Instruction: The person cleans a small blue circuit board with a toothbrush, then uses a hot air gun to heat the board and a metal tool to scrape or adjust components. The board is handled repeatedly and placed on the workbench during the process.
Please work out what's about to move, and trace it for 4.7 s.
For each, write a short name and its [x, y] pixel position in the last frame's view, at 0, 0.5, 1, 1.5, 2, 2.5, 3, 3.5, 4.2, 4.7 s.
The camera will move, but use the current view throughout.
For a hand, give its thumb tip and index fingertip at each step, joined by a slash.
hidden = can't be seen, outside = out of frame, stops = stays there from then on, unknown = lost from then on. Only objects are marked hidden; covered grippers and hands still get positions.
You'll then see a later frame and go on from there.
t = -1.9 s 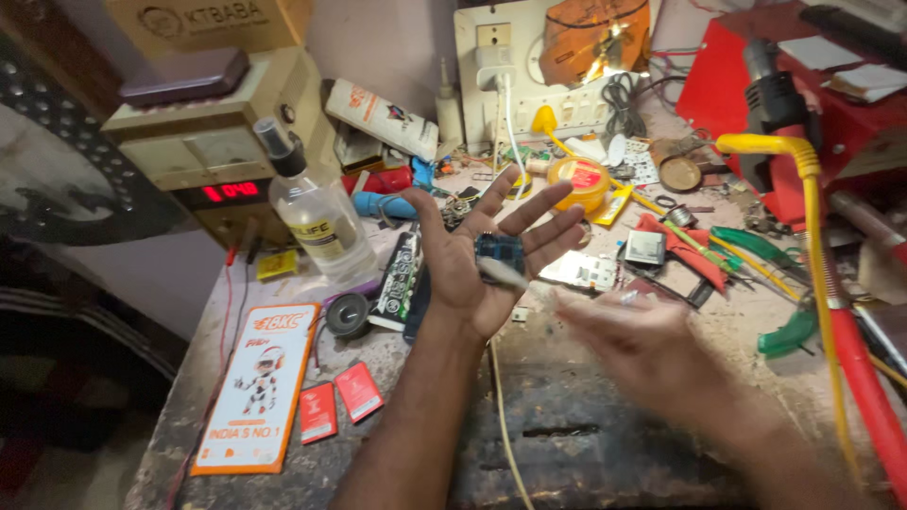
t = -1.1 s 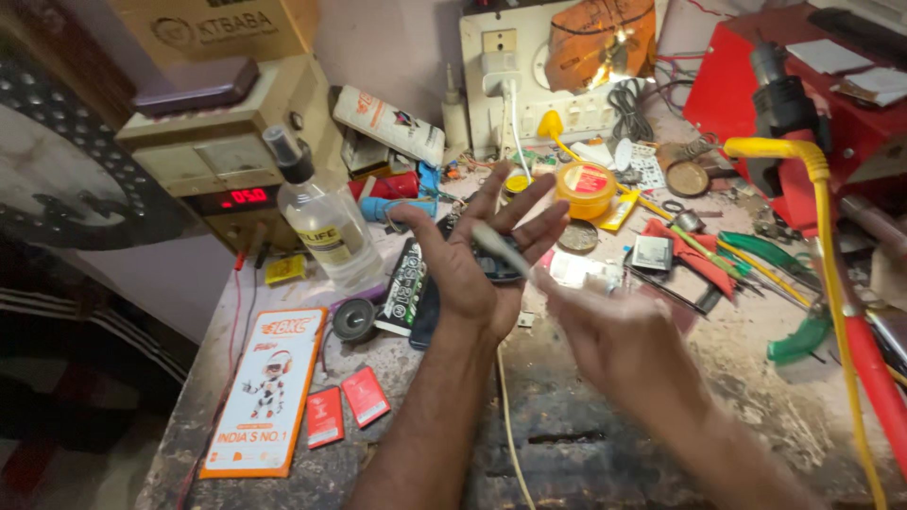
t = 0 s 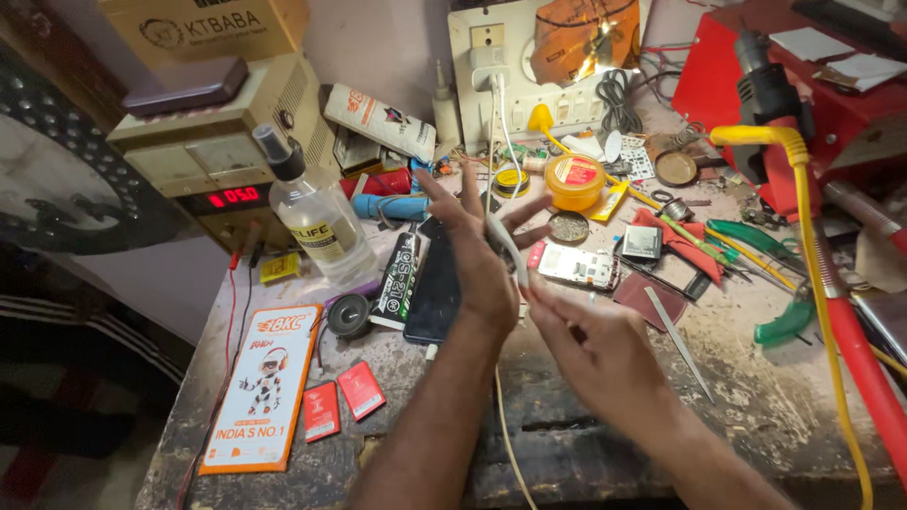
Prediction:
white and orange toothbrush: [526, 288] [528, 306] [519, 303] [532, 317] [544, 283] [533, 231] [539, 199] [526, 281] [510, 305] [508, 266]
left hand: [421, 207]/[412, 171] [434, 192]/[432, 169] [427, 194]/[415, 151] [440, 183]/[434, 140] [422, 186]/[441, 138] [483, 192]/[460, 148] [423, 185]/[530, 162] [408, 195]/[502, 167] [395, 211]/[437, 198] [394, 198]/[455, 173]
right hand: [534, 331]/[527, 301] [541, 337]/[534, 301] [537, 327]/[529, 286] [544, 338]/[536, 288] [549, 330]/[549, 281] [525, 270]/[540, 248] [533, 235]/[539, 198] [541, 318]/[531, 282] [523, 318]/[513, 288] [521, 312]/[515, 279]

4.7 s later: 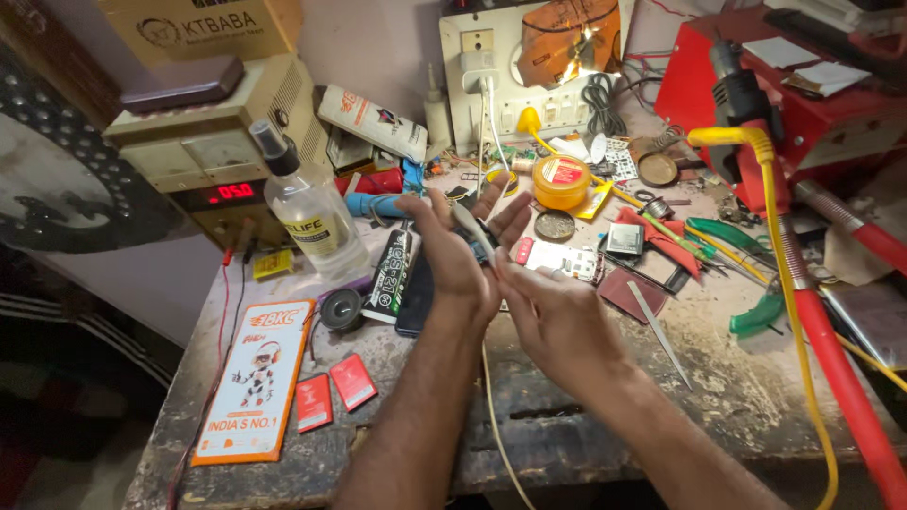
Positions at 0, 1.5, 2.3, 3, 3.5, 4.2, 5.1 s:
small blue circuit board: [479, 244] [490, 239] [489, 237] [485, 238] [462, 232] [482, 235] [526, 254]
white and orange toothbrush: [497, 264] [514, 263] [516, 278] [517, 255] [516, 282] [527, 257] [576, 201]
left hand: [386, 197]/[446, 174] [416, 179]/[508, 176] [415, 184]/[515, 177] [411, 186]/[448, 178] [399, 197]/[459, 176] [397, 186]/[448, 171] [570, 332]/[460, 139]
right hand: [510, 308]/[505, 276] [523, 303]/[520, 278] [526, 313]/[521, 266] [534, 308]/[527, 274] [525, 315]/[514, 281] [530, 303]/[521, 262] [564, 267]/[571, 206]

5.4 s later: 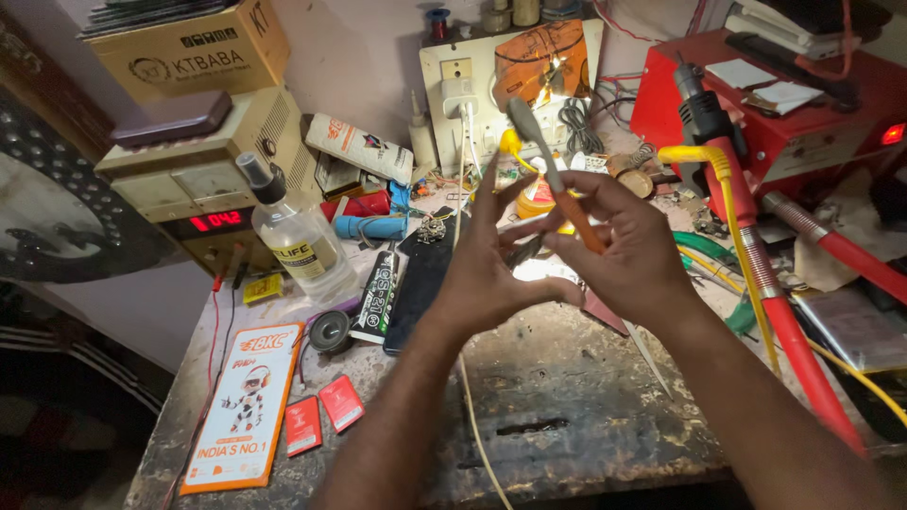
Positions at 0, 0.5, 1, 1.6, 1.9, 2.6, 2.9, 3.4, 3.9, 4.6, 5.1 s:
small blue circuit board: [523, 251] [509, 253] [514, 253] [512, 255] [510, 254] [514, 250] [515, 250] [512, 253] [466, 215] [519, 249] [518, 250]
white and orange toothbrush: [560, 191] [563, 270] [559, 274] [555, 274] [553, 270] [567, 264] [563, 268] [555, 274] [556, 287] [567, 271] [561, 268]
left hand: [573, 298]/[495, 158] [526, 246]/[536, 230] [524, 252]/[529, 238] [528, 252]/[534, 226] [530, 247]/[534, 224] [535, 244]/[533, 224] [535, 245]/[536, 230] [532, 248]/[538, 221] [487, 207]/[489, 186] [537, 240]/[539, 220] [533, 245]/[534, 226]
right hand: [546, 245]/[551, 185] [575, 310]/[566, 260] [571, 310]/[561, 269] [570, 308]/[562, 263] [562, 314]/[551, 268] [572, 309]/[567, 262] [568, 308]/[565, 263] [562, 310]/[554, 265] [570, 314]/[563, 271] [571, 309]/[569, 263] [567, 307]/[562, 262]

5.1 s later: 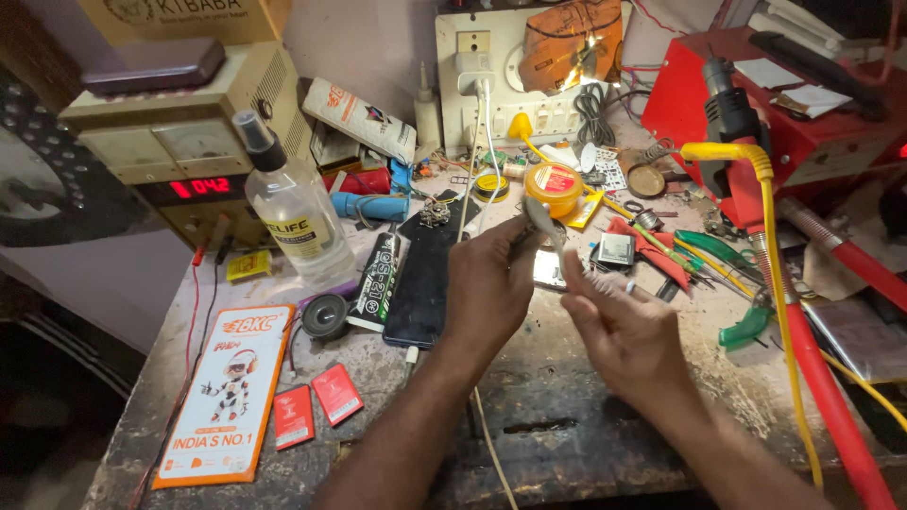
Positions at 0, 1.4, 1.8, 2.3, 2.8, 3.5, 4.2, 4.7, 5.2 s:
small blue circuit board: [520, 239] [525, 240] [514, 246] [504, 244] [496, 242] [488, 245] [485, 245] [486, 245] [494, 249]
white and orange toothbrush: [564, 261] [580, 270] [559, 268] [553, 268] [545, 264] [533, 272] [533, 270] [532, 268] [538, 274]
left hand: [536, 235]/[538, 215] [541, 236]/[543, 207] [537, 238]/[544, 210] [525, 239]/[530, 222] [519, 236]/[526, 210] [512, 236]/[525, 219] [507, 240]/[523, 223] [509, 242]/[523, 220] [510, 249]/[526, 217]
right hand: [567, 301]/[566, 254] [581, 308]/[589, 257] [565, 310]/[565, 263] [558, 309]/[558, 260] [549, 304]/[547, 257] [542, 307]/[538, 258] [540, 308]/[538, 258] [538, 310]/[538, 257] [550, 319]/[546, 269]

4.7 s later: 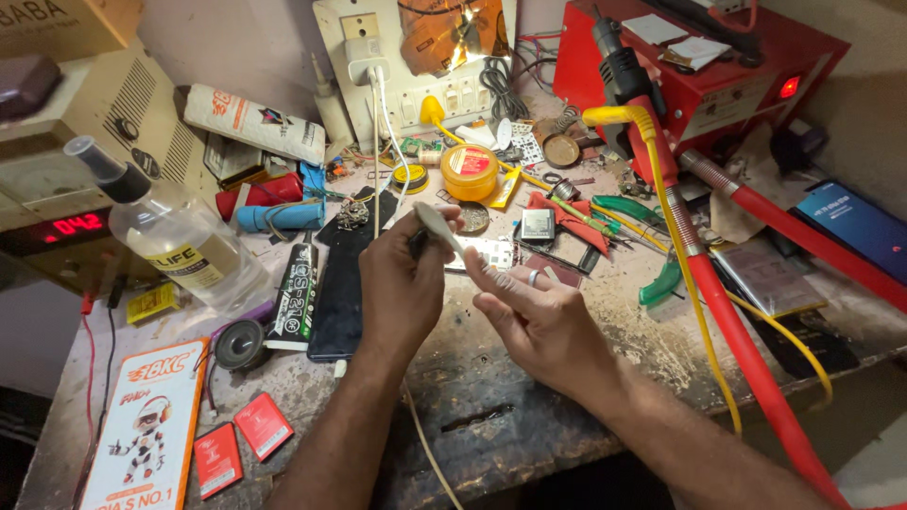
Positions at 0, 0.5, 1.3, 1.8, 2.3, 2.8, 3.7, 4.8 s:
small blue circuit board: [418, 241] [428, 244] [441, 247] [443, 230] [452, 237] [458, 235] [460, 238] [449, 242]
white and orange toothbrush: [465, 258] [472, 262] [489, 260] [466, 281] [499, 252] [517, 243] [494, 253] [484, 262]
left hand: [441, 234]/[452, 210] [444, 241]/[455, 206] [463, 234]/[470, 201] [464, 227]/[463, 203] [470, 233]/[471, 207] [481, 230]/[478, 209] [475, 232]/[474, 221] [459, 228]/[467, 212]
right hand: [479, 299]/[469, 246] [492, 306]/[479, 257] [504, 303]/[493, 253] [493, 323]/[479, 278] [506, 298]/[499, 248] [523, 289]/[525, 232] [504, 293]/[496, 244] [499, 300]/[488, 255]

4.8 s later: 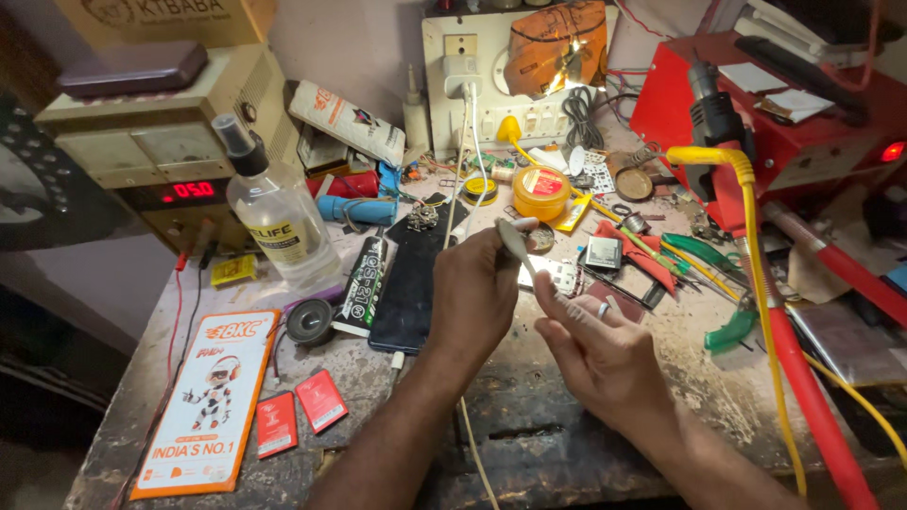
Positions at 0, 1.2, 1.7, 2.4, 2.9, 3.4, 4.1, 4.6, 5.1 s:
small blue circuit board: [506, 254] [507, 245] [507, 246] [533, 270] [556, 302] [533, 264] [510, 258] [512, 259] [516, 276]
white and orange toothbrush: [537, 279] [552, 265] [522, 294] [617, 242] [607, 253] [602, 253] [551, 283] [592, 259] [604, 297]
left hand: [518, 242]/[528, 227] [524, 248]/[528, 235] [526, 250]/[533, 231] [516, 254]/[560, 236] [547, 277]/[597, 274] [549, 264]/[569, 249] [519, 258]/[532, 231] [538, 257]/[539, 247] [544, 295]/[550, 279]
right hand: [546, 318]/[543, 272] [550, 314]/[550, 270] [539, 332]/[534, 284] [603, 288]/[612, 236] [589, 298]/[601, 243] [602, 288]/[603, 245] [568, 318]/[557, 274] [596, 297]/[591, 254] [642, 327]/[617, 293]

